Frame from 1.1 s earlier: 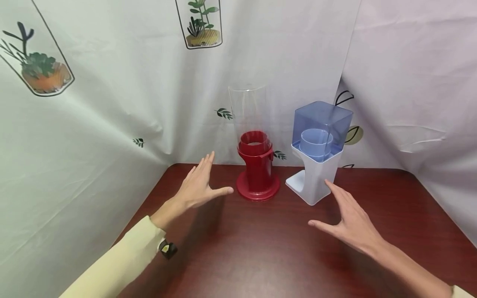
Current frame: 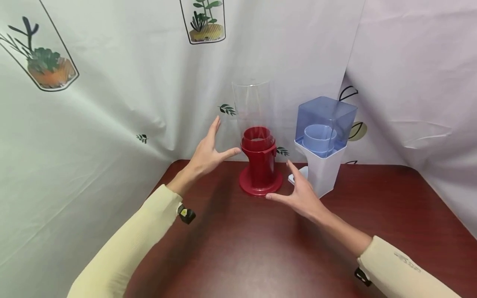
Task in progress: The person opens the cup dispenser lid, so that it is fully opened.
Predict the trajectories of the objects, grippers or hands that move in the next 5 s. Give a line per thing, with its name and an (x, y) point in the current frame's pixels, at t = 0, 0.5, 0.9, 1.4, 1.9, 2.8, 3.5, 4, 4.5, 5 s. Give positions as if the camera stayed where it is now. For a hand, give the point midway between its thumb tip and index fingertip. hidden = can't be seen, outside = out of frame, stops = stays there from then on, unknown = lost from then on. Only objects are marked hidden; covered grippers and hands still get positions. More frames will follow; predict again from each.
clear cylindrical dispenser lid: (254, 113) (254, 113) (254, 113) (254, 113) (255, 113) (255, 115) (256, 118) (259, 123) (262, 130) (267, 136)
red cup dispenser base: (260, 162) (260, 162) (260, 162) (257, 161) (258, 162) (258, 163) (260, 168) (261, 176) (265, 185) (268, 193)
left hand: (225, 131) (230, 110) (233, 93) (240, 78) (248, 77) (248, 80) (249, 83) (251, 88) (253, 94) (252, 99)
right hand: (275, 178) (269, 161) (261, 156) (259, 151) (258, 146) (259, 148) (260, 154) (263, 161) (267, 171) (272, 179)

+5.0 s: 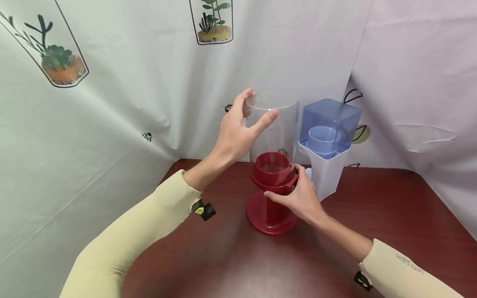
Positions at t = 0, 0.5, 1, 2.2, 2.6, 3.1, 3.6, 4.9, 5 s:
clear cylindrical dispenser lid: (274, 136) (279, 141) (286, 145) (292, 147) stops
red cup dispenser base: (273, 192) (278, 200) (283, 206) (288, 208) stops
left hand: (260, 99) (264, 89) (291, 102) (298, 108) (299, 107) (300, 107) (299, 105) (299, 107) (300, 109)
right hand: (277, 179) (282, 187) (290, 191) stops

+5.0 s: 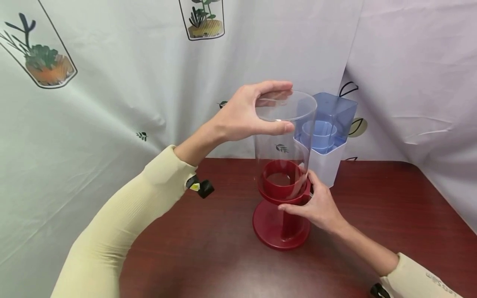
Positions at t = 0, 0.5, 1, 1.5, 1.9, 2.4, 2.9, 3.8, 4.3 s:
clear cylindrical dispenser lid: (284, 143) (282, 140) (283, 137) (274, 132) (262, 135) (243, 138) (223, 140) (206, 160) (205, 167)
red cup dispenser base: (282, 204) (283, 204) (283, 205) (283, 205) (282, 205) (283, 205) (283, 204) (277, 193) (271, 184)
left hand: (291, 105) (285, 97) (288, 93) (274, 83) (260, 85) (235, 88) (210, 92) (198, 128) (196, 136)
right hand: (287, 187) (286, 188) (286, 188) (287, 187) (286, 188) (286, 188) (286, 187) (278, 175) (273, 167)

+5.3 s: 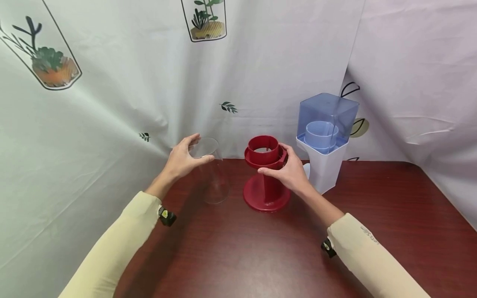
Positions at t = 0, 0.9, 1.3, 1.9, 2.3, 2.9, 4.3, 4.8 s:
clear cylindrical dispenser lid: (209, 171) (209, 164) (211, 159) stops
red cup dispenser base: (266, 173) (264, 165) (263, 163) (263, 159) (263, 159) (260, 142) stops
left hand: (201, 145) (200, 140) (201, 137) (203, 135) (202, 134) (199, 108) (310, 93) (326, 99)
right hand: (267, 156) (265, 149) (265, 146) (264, 144) (264, 144) (270, 141) (339, 145) (333, 144)

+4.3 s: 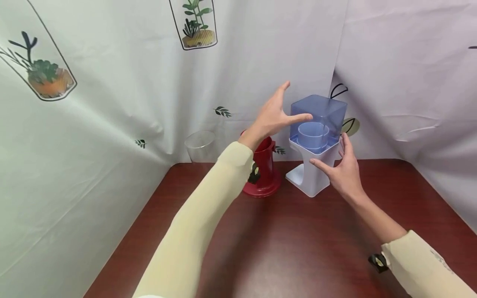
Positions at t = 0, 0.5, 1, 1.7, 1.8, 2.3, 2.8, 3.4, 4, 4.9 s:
translucent blue square dispenser lid: (317, 123) (319, 122) (319, 124) (320, 125) (320, 126) (322, 128) (322, 132) (321, 139) (319, 147) (315, 156)
white cup dispenser base: (312, 170) (311, 170) (312, 171) (312, 172) (312, 173) (313, 176) (314, 180) (312, 189) (310, 199) (307, 209)
left hand: (298, 95) (315, 101) (316, 103) (317, 105) (317, 105) (318, 108) (316, 113) (319, 115) (323, 123) (314, 134)
right hand: (329, 145) (324, 144) (324, 143) (324, 145) (324, 145) (326, 148) (328, 153) (328, 161) (326, 171) (321, 181)

